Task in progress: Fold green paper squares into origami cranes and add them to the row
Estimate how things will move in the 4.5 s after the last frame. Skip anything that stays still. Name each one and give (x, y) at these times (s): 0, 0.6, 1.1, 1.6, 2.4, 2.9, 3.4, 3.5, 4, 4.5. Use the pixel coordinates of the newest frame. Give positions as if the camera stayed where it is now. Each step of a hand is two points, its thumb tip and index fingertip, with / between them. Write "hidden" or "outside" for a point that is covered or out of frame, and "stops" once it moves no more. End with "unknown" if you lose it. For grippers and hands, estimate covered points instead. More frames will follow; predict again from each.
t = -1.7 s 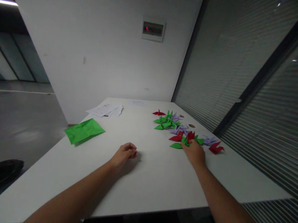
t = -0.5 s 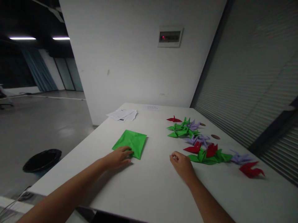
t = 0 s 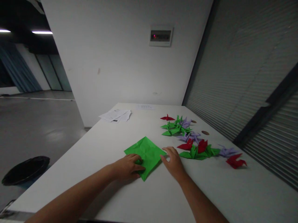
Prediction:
left hand: (139, 178)/(146, 169) (134, 156)/(137, 151) (130, 153)/(131, 147) (129, 151)/(132, 149) (133, 154)/(133, 155) (134, 152)/(132, 154) (131, 153)/(131, 155) (131, 152)/(130, 154) (134, 149)/(130, 152) (133, 148)/(130, 151)
right hand: (163, 154)/(162, 150) (160, 162)/(156, 156) (161, 159)/(161, 151) (163, 157)/(161, 154) (159, 155)/(160, 156) (159, 157)/(161, 154) (161, 159)/(161, 155) (161, 158)/(162, 155) (158, 154)/(160, 156) (160, 154)/(163, 157)

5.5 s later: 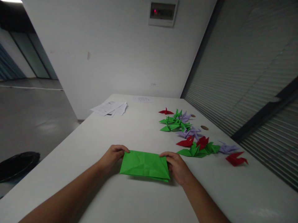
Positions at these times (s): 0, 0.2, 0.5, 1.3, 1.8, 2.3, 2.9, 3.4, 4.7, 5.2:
green paper square: (145, 165) (145, 166) (145, 166) (147, 168) (144, 165) (143, 165) (142, 164) (143, 152) (145, 159) (146, 161)
left hand: (127, 154)/(128, 153) (126, 152)/(128, 153) (131, 155)/(127, 155) (136, 172)/(145, 163) (135, 172)/(142, 159) (130, 177)/(138, 155) (129, 159)/(132, 157) (132, 148)/(132, 151) (132, 155)/(132, 153) (130, 154)/(131, 152)
right hand: (163, 158)/(160, 156) (164, 158)/(160, 157) (159, 158)/(160, 161) (160, 163)/(154, 156) (150, 175)/(149, 157) (153, 175)/(153, 155) (154, 176)/(158, 149) (159, 155)/(162, 150) (159, 157)/(156, 155) (161, 158)/(160, 155)

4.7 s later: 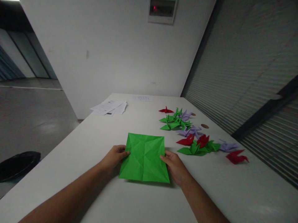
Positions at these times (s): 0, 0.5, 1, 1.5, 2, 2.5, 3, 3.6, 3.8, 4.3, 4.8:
green paper square: (145, 157) (146, 160) (146, 166) (146, 167) (144, 169) (145, 168) (146, 166) (142, 161) (141, 158) (147, 167) (145, 165)
left hand: (132, 153)/(132, 152) (130, 153)/(131, 151) (128, 151)/(129, 153) (131, 155)/(129, 154) (131, 159)/(136, 158) (133, 175)/(140, 164) (135, 178)/(143, 160) (130, 154)/(127, 158) (129, 150)/(130, 152) (133, 153)/(129, 150) (128, 158)/(129, 149)
right hand: (159, 156)/(156, 153) (161, 157)/(160, 153) (165, 152)/(162, 155) (159, 158)/(158, 156) (160, 164)/(153, 159) (158, 167)/(150, 160) (160, 159)/(156, 156) (167, 151)/(169, 148) (161, 153)/(165, 150) (155, 161)/(157, 151) (159, 162)/(161, 150)

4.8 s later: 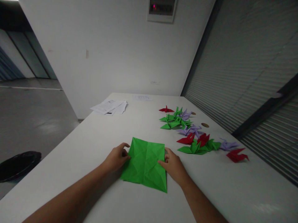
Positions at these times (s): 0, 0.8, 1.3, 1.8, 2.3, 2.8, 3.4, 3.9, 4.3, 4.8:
green paper square: (146, 164) (147, 153) (152, 163) (153, 164) (151, 176) (150, 174) (150, 189) (148, 194) (146, 163) (146, 150)
left hand: (129, 157)/(130, 148) (131, 150)/(130, 151) (123, 148)/(126, 146) (134, 189)/(146, 168) (132, 195)/(145, 169) (134, 196)/(145, 170) (133, 192)/(143, 178) (131, 199)/(142, 181) (128, 188)/(139, 161) (129, 156)/(134, 156)
right hand: (159, 161)/(161, 149) (163, 153)/(165, 157) (150, 186)/(146, 187) (150, 186)/(146, 185) (174, 180)/(162, 177) (166, 182)/(156, 173) outside/(158, 201) outside/(158, 211) (162, 176)/(159, 178) (160, 163)/(155, 156)

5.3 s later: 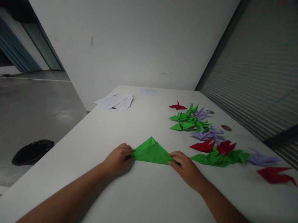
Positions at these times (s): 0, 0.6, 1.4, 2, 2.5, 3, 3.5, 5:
green paper square: (152, 153) (151, 154) (149, 153) (153, 155) (152, 153) (150, 156) (147, 164) (148, 161)
left hand: (133, 157)/(132, 160) (128, 155)/(134, 156) (125, 158)/(137, 156) (124, 157)/(135, 153) (125, 155)/(134, 152) (126, 150)/(131, 143) (127, 159)/(133, 153) (128, 161)/(135, 160)
right hand: (169, 160)/(168, 164) (167, 156)/(175, 164) (152, 184)/(151, 157) (165, 164)/(164, 148) (169, 160)/(167, 151) (157, 175)/(155, 177) (159, 175)/(155, 169) (165, 175)/(157, 162)

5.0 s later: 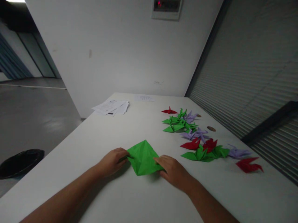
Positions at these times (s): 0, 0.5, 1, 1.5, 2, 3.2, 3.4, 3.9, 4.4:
green paper square: (144, 159) (145, 153) (146, 154) (149, 154) (154, 154) (151, 154) (150, 153) (150, 159) (148, 161)
left hand: (126, 159)/(132, 158) (123, 154)/(127, 149) (123, 156)/(130, 158) (126, 157)/(133, 154) (127, 158)/(136, 156) (129, 166)/(135, 167) (128, 164)/(136, 155) (131, 163)/(132, 149) (128, 159)/(131, 149)
right hand: (159, 171)/(152, 160) (163, 159)/(160, 151) (165, 161)/(160, 156) (137, 190)/(136, 163) (146, 188)/(143, 162) (163, 160)/(159, 147) (163, 158)/(157, 156) (141, 187)/(141, 182) (164, 151)/(164, 150)

